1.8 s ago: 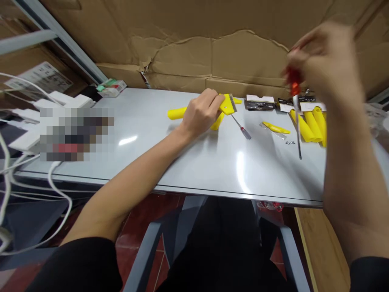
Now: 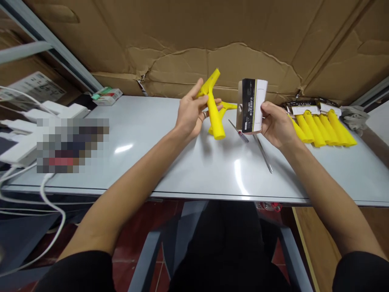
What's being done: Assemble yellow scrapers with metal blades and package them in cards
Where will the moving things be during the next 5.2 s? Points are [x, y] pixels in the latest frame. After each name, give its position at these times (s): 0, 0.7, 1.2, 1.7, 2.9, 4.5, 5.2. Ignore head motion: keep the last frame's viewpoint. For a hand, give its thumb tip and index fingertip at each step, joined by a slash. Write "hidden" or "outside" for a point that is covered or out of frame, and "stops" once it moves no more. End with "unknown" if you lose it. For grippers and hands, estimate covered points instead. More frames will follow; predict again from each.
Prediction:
yellow scraper with fitted blade: [213, 104] [204, 98] [234, 100] [245, 103] [239, 119] [247, 113] [255, 106]
black and white packaging card: [253, 105] [230, 117] [230, 127] [240, 117] [241, 125] [231, 107] [247, 101]
left hand: [208, 90]/[205, 76] [198, 87]/[196, 75] [222, 92]/[216, 83] [235, 109]/[236, 96] [230, 127]/[225, 88] [229, 106]/[225, 93] [221, 91]/[231, 103]
right hand: [260, 103]/[258, 111] [227, 124]/[240, 128] [229, 138]/[230, 118] [244, 123]/[241, 114] [242, 130]/[258, 111] unknown

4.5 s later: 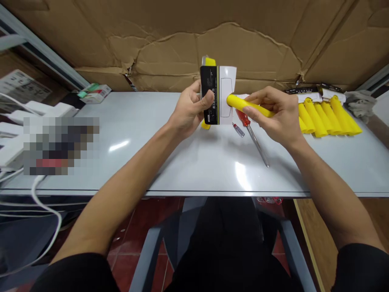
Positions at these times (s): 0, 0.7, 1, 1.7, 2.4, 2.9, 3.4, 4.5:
yellow scraper with fitted blade: [234, 101] [243, 91] [240, 104] [243, 107] [247, 117] [326, 97] [325, 110] [317, 112]
black and white packaging card: [218, 95] [234, 87] [229, 94] [222, 102] [229, 111] [322, 74] [314, 90] [310, 91]
yellow T-shaped scraper handle: [213, 109] [213, 109] [213, 109] [213, 109] [213, 109] [213, 109] [213, 109] [186, 119]
left hand: [218, 94]/[216, 82] [208, 78]/[223, 92] [218, 95]/[217, 96] unknown

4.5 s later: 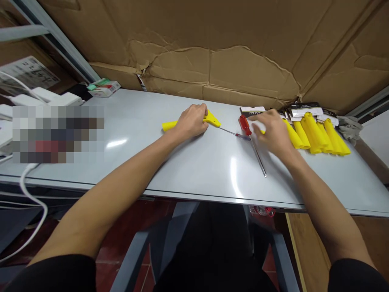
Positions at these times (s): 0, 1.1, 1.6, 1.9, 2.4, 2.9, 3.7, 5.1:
yellow T-shaped scraper handle: [191, 122] [191, 123] [190, 123] [192, 123] [202, 127] [206, 132] [214, 137] [213, 144]
small purple-handled screwdriver: [235, 134] [378, 93] hidden hidden hidden hidden hidden hidden
flat metal blade: [272, 140] [272, 140] [272, 140] [272, 140] [272, 140] [262, 133] [271, 129] [274, 144]
left hand: [202, 124]/[207, 115] [204, 120]/[208, 114] [205, 120]/[207, 114] [206, 122]/[210, 117] [219, 127]/[218, 125] [227, 138]/[228, 122] [239, 136]/[234, 133] [239, 154]/[239, 134]
right hand: [254, 126]/[247, 121] [383, 85]/outside unknown

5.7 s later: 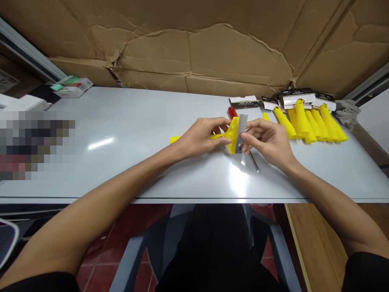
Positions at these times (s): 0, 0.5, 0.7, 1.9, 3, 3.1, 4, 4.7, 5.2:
yellow T-shaped scraper handle: [205, 140] [203, 142] [202, 142] [195, 135] [199, 141] [199, 142] [204, 140] [208, 142] [208, 140]
flat metal blade: [241, 134] [233, 137] [234, 136] [220, 126] [228, 132] [227, 133] [238, 135] [243, 131] [245, 134]
yellow plastic clamp plate: [266, 118] [266, 118] [266, 118] [264, 121] [234, 133] [233, 134] [232, 136] [237, 138] [236, 134]
left hand: [233, 141]/[235, 132] [237, 141]/[232, 136] [235, 139]/[231, 138] [232, 128]/[219, 126] [230, 137]/[230, 133] [230, 136]/[231, 132] [239, 143]/[234, 133] [240, 143]/[238, 136] [240, 139]/[235, 134]
right hand: [239, 137]/[244, 134] [232, 143]/[238, 139] [234, 142]/[238, 138] [267, 124]/[268, 119] [233, 139]/[238, 129] [233, 140]/[235, 131] [234, 138]/[239, 137] [238, 134]/[238, 137] [239, 134]/[241, 139]

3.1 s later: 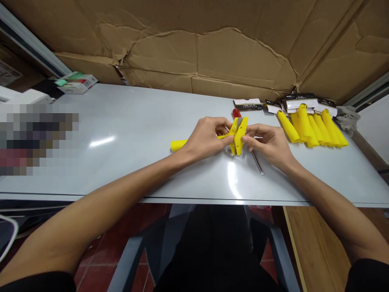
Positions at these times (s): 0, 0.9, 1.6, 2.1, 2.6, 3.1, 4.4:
yellow T-shaped scraper handle: [205, 142] [210, 140] [214, 142] [215, 140] [211, 141] [211, 141] [200, 129]
flat metal blade: [237, 134] [246, 137] [248, 133] [248, 136] [246, 135] [249, 136] [248, 140]
left hand: [236, 137]/[237, 133] [246, 144]/[240, 135] [247, 145]/[244, 138] [246, 140]/[240, 135] [243, 142]/[239, 135] [242, 144]/[240, 138] [233, 143]/[231, 151]
right hand: [239, 141]/[240, 132] [241, 139]/[244, 138] [245, 135]/[244, 138] [246, 135]/[247, 141] [243, 139]/[243, 142] [244, 141]/[248, 144] [257, 141]/[257, 139]

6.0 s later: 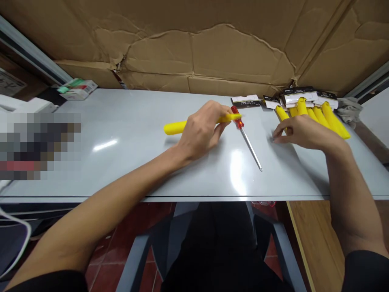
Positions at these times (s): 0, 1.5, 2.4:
yellow T-shaped scraper handle: [204, 123] [213, 148] [213, 148]
yellow plastic clamp plate: [232, 118] [237, 126] [236, 125]
small silver screw: [272, 139] [242, 139] [242, 139]
left hand: [229, 122]/[226, 119] [238, 135]/[231, 127] [240, 134]/[230, 128]
right hand: [277, 140]/[276, 140] [242, 142]/[242, 139] [243, 143]/[242, 128]

